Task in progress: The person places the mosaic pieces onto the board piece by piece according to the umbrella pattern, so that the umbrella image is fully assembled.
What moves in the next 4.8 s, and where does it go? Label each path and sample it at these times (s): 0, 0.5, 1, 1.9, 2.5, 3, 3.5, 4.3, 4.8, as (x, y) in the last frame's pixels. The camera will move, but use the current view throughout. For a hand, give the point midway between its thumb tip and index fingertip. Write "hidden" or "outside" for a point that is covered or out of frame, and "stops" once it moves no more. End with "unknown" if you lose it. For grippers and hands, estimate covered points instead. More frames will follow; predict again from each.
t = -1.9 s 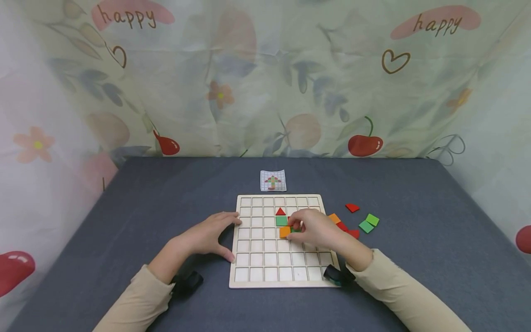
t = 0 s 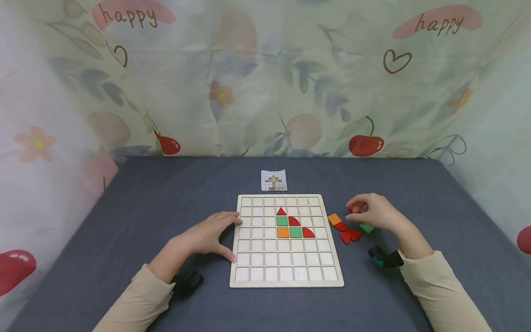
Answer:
green square tile: (367, 228) (367, 228) (367, 226) (351, 217) (332, 219) (319, 222) (307, 224) (288, 226) (277, 230)
right hand: (343, 213) (359, 224) (360, 226) (346, 217) (328, 219) (316, 221) (306, 223) (288, 226) (279, 229)

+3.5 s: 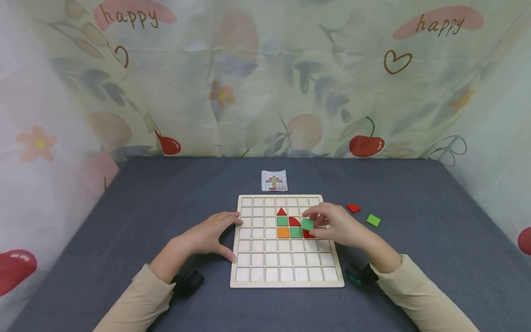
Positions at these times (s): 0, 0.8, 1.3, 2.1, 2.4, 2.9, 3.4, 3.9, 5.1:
green square tile: (308, 224) (288, 226) (277, 230) (270, 233) stops
right hand: (307, 223) (288, 227) (279, 230) (272, 231) (272, 231) (286, 222) (320, 207) (338, 210) (349, 208)

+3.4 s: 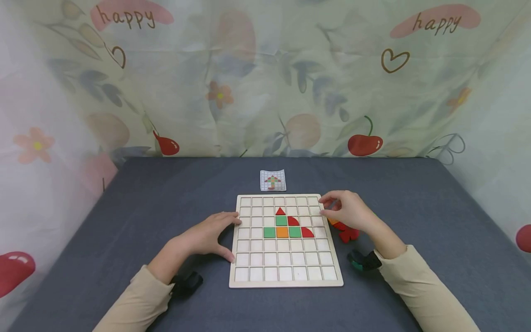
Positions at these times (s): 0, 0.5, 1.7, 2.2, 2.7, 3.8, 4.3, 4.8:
red quarter-circle tile: (352, 207) (352, 207) (351, 207) (345, 204) (335, 205) (304, 213) (290, 217) (279, 218)
right hand: (318, 207) (336, 209) (348, 207) (341, 204) (332, 206) (303, 215) (289, 218) (278, 219)

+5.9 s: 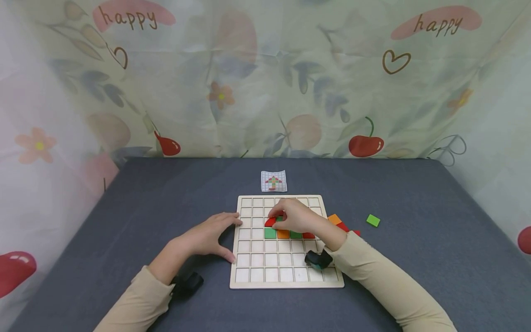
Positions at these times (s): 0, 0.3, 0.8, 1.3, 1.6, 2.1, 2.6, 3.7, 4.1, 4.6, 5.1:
red quarter-circle tile: (343, 226) (343, 226) (343, 226) (343, 226) (343, 226) (341, 225) (343, 224) (339, 217) (333, 218) (321, 217) (301, 218)
right hand: (270, 221) (270, 220) (289, 208) (327, 213) (337, 222) (338, 224) (341, 223) (332, 216) (328, 217) (319, 213) (301, 216)

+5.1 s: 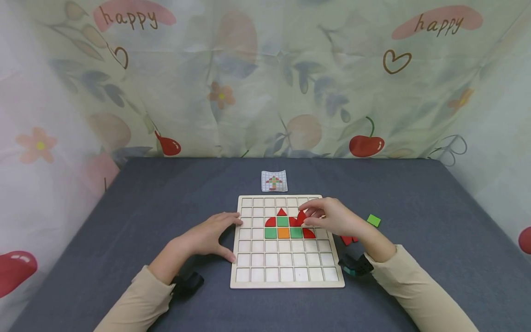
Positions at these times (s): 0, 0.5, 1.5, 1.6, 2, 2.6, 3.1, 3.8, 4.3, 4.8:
red quarter-circle tile: (301, 218) (283, 224) (257, 231) stops
right hand: (301, 216) (282, 222) (259, 230) (259, 230) (260, 232) (269, 221) (315, 205) (352, 209) (365, 218) (360, 214)

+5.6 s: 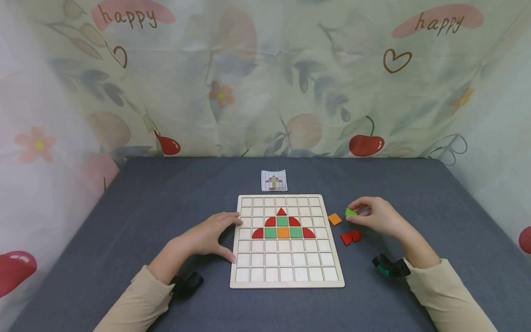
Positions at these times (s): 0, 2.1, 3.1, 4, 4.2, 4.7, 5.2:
lime green square tile: (351, 214) (293, 240) (284, 245) stops
right hand: (343, 212) (292, 239) (283, 244) (317, 217) (330, 213) (336, 216) (336, 217)

